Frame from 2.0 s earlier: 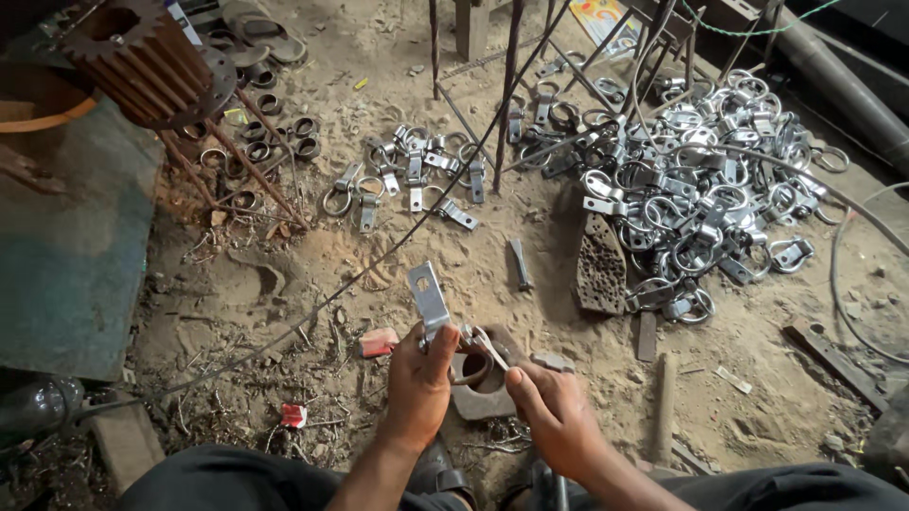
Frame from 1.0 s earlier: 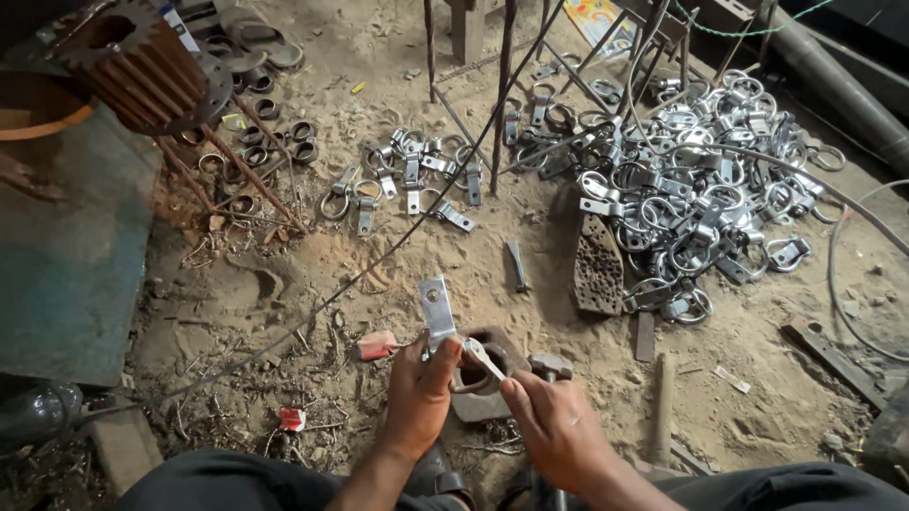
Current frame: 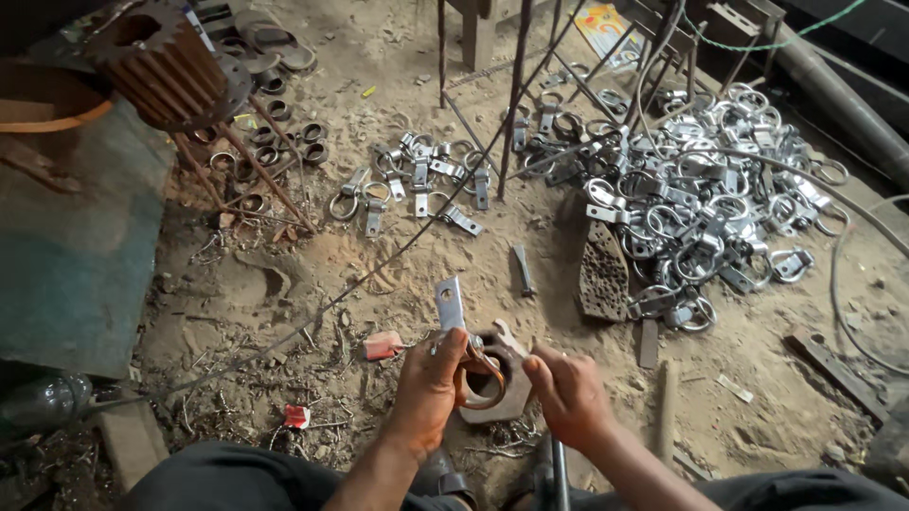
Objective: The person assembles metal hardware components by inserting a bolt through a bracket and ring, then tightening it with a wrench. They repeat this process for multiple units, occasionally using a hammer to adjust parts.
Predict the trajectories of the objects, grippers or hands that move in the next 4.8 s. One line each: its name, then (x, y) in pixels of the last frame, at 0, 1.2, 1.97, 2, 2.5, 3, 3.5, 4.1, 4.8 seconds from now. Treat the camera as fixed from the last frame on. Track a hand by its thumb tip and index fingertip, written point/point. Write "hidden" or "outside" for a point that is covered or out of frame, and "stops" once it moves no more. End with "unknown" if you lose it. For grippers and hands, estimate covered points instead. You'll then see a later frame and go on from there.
flat steel bracket with hole: (450, 308) (449, 324) (447, 310) (446, 309) (430, 304) (439, 311) (447, 312) (514, 357) (442, 308)
steel shackle ring: (480, 380) (470, 384) (474, 380) (474, 378) (467, 369) hidden hidden (510, 436) (473, 370)
small open-ended wrench: (517, 351) (494, 373) (508, 347) (503, 354) (499, 360) (493, 368) (496, 369) (528, 380) (499, 360)
left hand: (456, 333)/(479, 350) (466, 341)/(476, 360) (448, 327)/(469, 353) (447, 326)/(467, 351) (449, 330)/(458, 342) (472, 344)/(463, 345) (479, 346)/(462, 352) (476, 351)/(511, 366) (469, 346)/(466, 351)
right hand: (526, 357)/(537, 382) (508, 384)/(516, 415) (516, 361)/(529, 391) (511, 364)/(527, 396) (515, 373)/(528, 410) (508, 381)/(520, 424) (511, 381)/(524, 428) (525, 372)/(540, 379) (515, 376)/(536, 415)

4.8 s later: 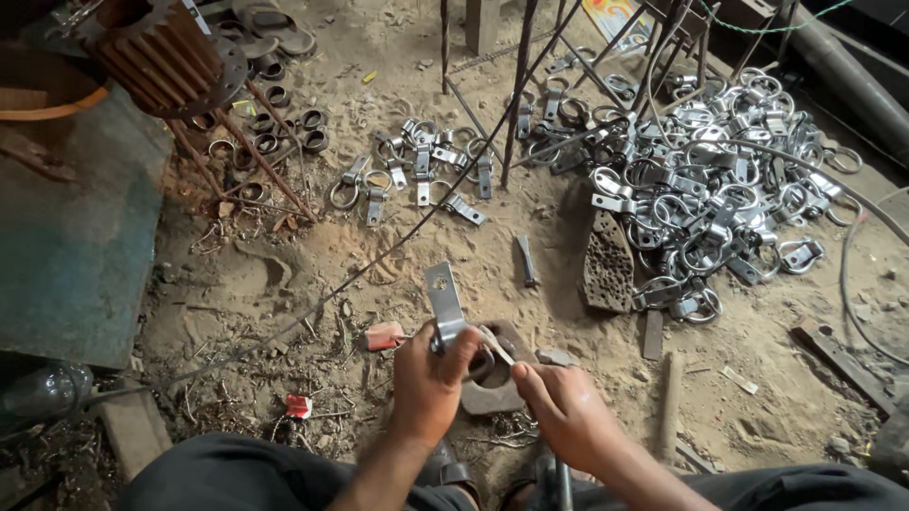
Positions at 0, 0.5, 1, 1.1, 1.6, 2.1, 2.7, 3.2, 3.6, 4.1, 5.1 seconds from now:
flat steel bracket with hole: (445, 299) (451, 309) (472, 308) (444, 295) (448, 307) (446, 310) (449, 305) (443, 301) (459, 314) (452, 308) (448, 302)
steel shackle ring: (476, 362) (481, 373) (492, 388) (478, 368) (478, 372) (479, 375) (481, 370) (481, 372) (481, 373) (481, 375) hidden
small open-ended wrench: (501, 352) (500, 353) (528, 340) (511, 338) (499, 359) (494, 357) (523, 322) (498, 353) stops
left hand: (471, 338)/(468, 342) (465, 324)/(483, 343) (459, 322)/(485, 353) (447, 319)/(473, 338) (483, 343)/(461, 337) (455, 325)/(481, 344) (443, 313)/(469, 338) (476, 330)/(457, 335) (491, 353)/(455, 340) (459, 321)/(484, 346) (480, 337)/(460, 336)
right hand: (518, 368)/(539, 407) (520, 365)/(528, 395) (540, 348)/(543, 372) (528, 352)/(539, 386) (516, 372)/(536, 423) (511, 373)/(516, 401) (534, 337)/(544, 364) (518, 369)/(538, 418) (518, 373)/(537, 420) (513, 370)/(525, 402) (516, 372)/(536, 424)

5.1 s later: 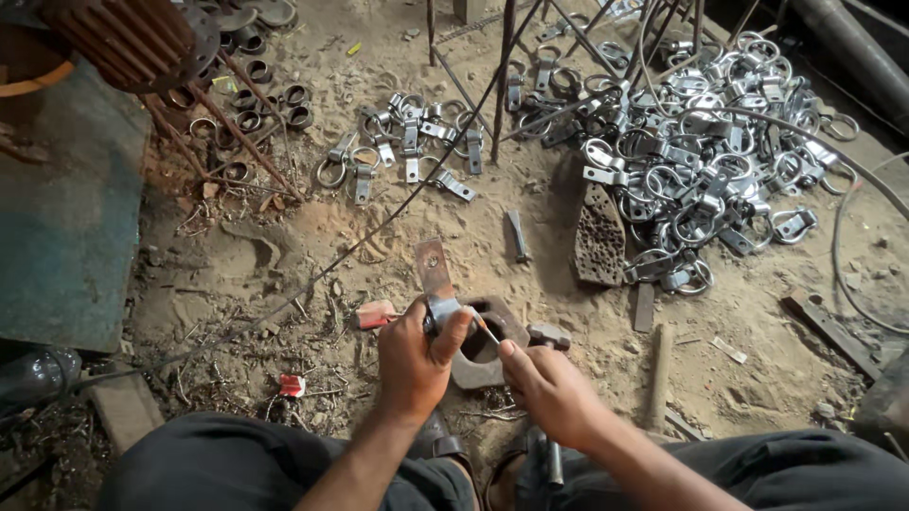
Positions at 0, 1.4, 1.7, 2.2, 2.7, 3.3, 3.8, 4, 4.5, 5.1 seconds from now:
flat steel bracket with hole: (436, 278) (476, 294) (435, 277) (446, 281) (483, 297) (466, 295) (465, 294) (466, 294) (467, 295) (458, 291)
steel shackle ring: hidden (483, 374) (466, 341) (476, 360) (485, 380) (482, 368) (481, 367) (481, 368) (481, 368) (479, 361)
small open-ended wrench: (490, 334) (519, 313) (531, 306) (490, 333) (514, 306) (537, 315) (539, 309) (533, 312) (532, 312) (543, 309)
left hand: (469, 312)/(449, 312) (451, 296)/(478, 326) (451, 298)/(457, 314) (475, 318)/(448, 322) (453, 300)/(472, 332) (472, 309)/(490, 329) (473, 311)/(491, 322) (476, 312)/(490, 325) (475, 311)/(488, 327) (467, 302)/(485, 323)
right hand: (506, 347)/(526, 397) (527, 313)/(544, 315) (531, 310)/(538, 347) (509, 343)/(521, 391) (524, 306)/(532, 314) (497, 338)/(494, 325) (503, 334)/(498, 322) (499, 337)/(496, 326) (500, 335)/(495, 326) (509, 329)/(511, 320)

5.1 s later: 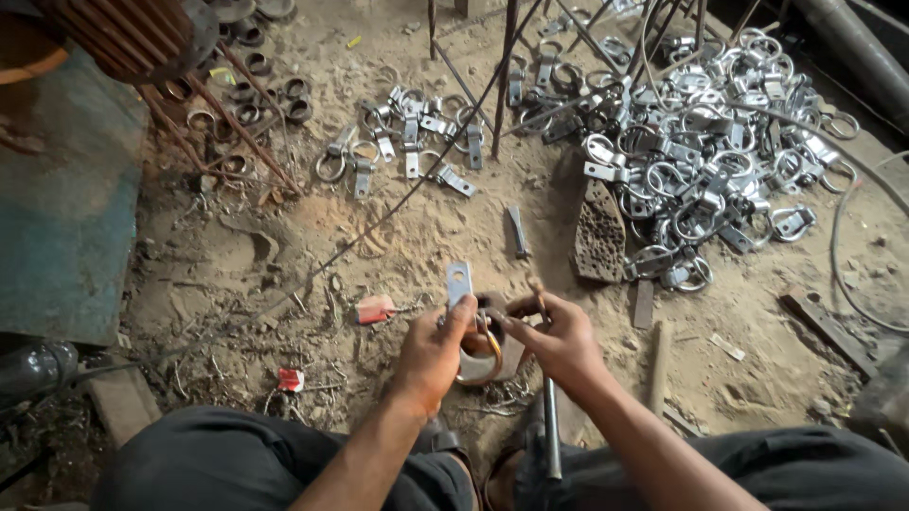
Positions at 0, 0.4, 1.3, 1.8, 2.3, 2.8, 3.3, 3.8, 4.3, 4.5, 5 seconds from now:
flat steel bracket with hole: (459, 287) (432, 284) (432, 289) (474, 288) (518, 295) (520, 294) (519, 295) (526, 293) (515, 287) (516, 286) (510, 292)
steel shackle ring: (479, 356) (467, 338) (466, 337) (481, 352) (498, 359) (487, 345) (486, 345) (490, 344) (483, 349) (479, 345) (472, 358)
small open-ended wrench: (543, 305) (516, 345) (534, 340) (541, 340) (551, 339) (551, 339) (551, 339) (551, 339) hidden hidden hidden
steel bolt: hidden hidden hidden hidden hidden hidden hidden hidden (479, 306) (474, 308) (453, 305)
small steel nut: (491, 314) (496, 327) (504, 355) stops
left hand: (468, 298)/(485, 318) (447, 285)/(467, 306) (455, 289)/(470, 308) (500, 329)/(490, 317) (502, 329)/(502, 307) (486, 309)/(489, 303) (482, 304)/(478, 302) (487, 309)/(487, 305) (480, 300)/(466, 305) (471, 293)/(463, 318) (422, 275)/(436, 296)
right hand: (509, 325)/(511, 315) (513, 367)/(522, 357) (525, 348)/(528, 331) (523, 288)/(509, 296) (536, 280)/(524, 283) (539, 276)/(526, 279) (537, 279)/(526, 284) (544, 278)/(532, 281) (490, 329)/(509, 273) (495, 327)/(513, 270) (489, 333)/(507, 277)

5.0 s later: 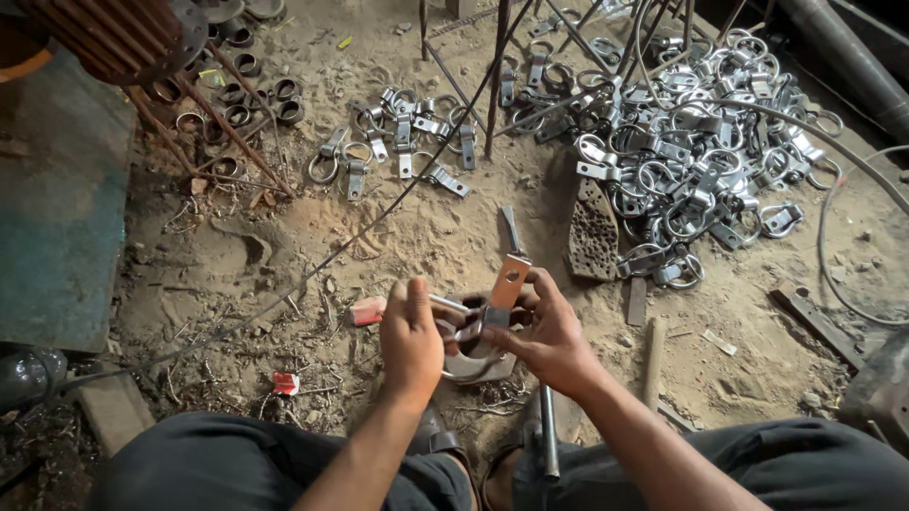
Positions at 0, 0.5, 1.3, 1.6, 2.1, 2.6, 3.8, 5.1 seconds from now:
flat steel bracket with hole: (506, 291) (524, 289) (547, 309) (559, 307) (574, 302) (576, 299) (570, 294) (483, 418)
steel shackle ring: (469, 358) (449, 332) (466, 354) (481, 383) (477, 379) (472, 377) (459, 358) (424, 289)
steel bolt: (449, 305) (439, 303) (462, 308) (482, 326) (491, 327) (498, 324) (518, 324) hidden
left hand: (417, 276)/(431, 296) (424, 269)/(428, 288) (416, 291)/(442, 302) (443, 312)/(459, 318) (462, 338)/(462, 313) (474, 342)/(467, 317) (465, 320)/(463, 312) (441, 286)/(432, 271)
right hand: (486, 332)/(502, 276) (507, 304)/(520, 282) (528, 318)/(532, 295) (523, 330)/(537, 305) (536, 327)/(548, 298) (540, 325)/(552, 293) (534, 315)/(552, 287) (478, 386)/(477, 367)

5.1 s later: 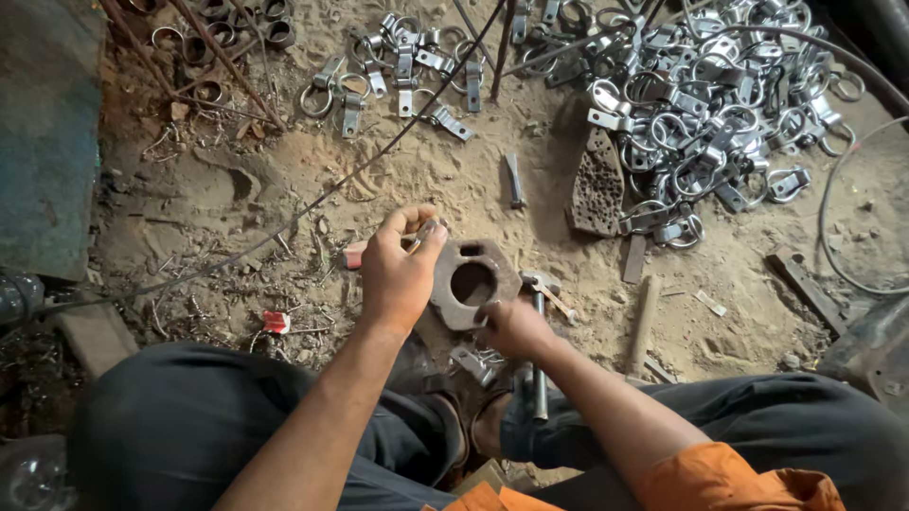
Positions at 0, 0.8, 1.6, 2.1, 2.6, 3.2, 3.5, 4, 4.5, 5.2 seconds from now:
steel shackle ring: (423, 233) (479, 249) (478, 274) (477, 275) (477, 278) (477, 275) (477, 278) (482, 281) stops
metal-handled hammer: (538, 315) (538, 315) (583, 341) (607, 285) (547, 318) (565, 302) (563, 323) (557, 326) stops
left hand: (441, 230)/(432, 214) (480, 268)/(473, 259) (488, 278)/(477, 275) (484, 278)/(477, 280) (480, 281)/(476, 277) (485, 279)/(473, 276) (493, 281)/(478, 280) (498, 279)/(486, 276) stops
right hand: (471, 334)/(470, 316) (485, 240)/(463, 262) (513, 332)/(510, 343) (551, 284)/(523, 316) (511, 295)/(501, 334) (521, 303)/(512, 323) (513, 297)/(514, 333) (495, 301)/(511, 328) stops

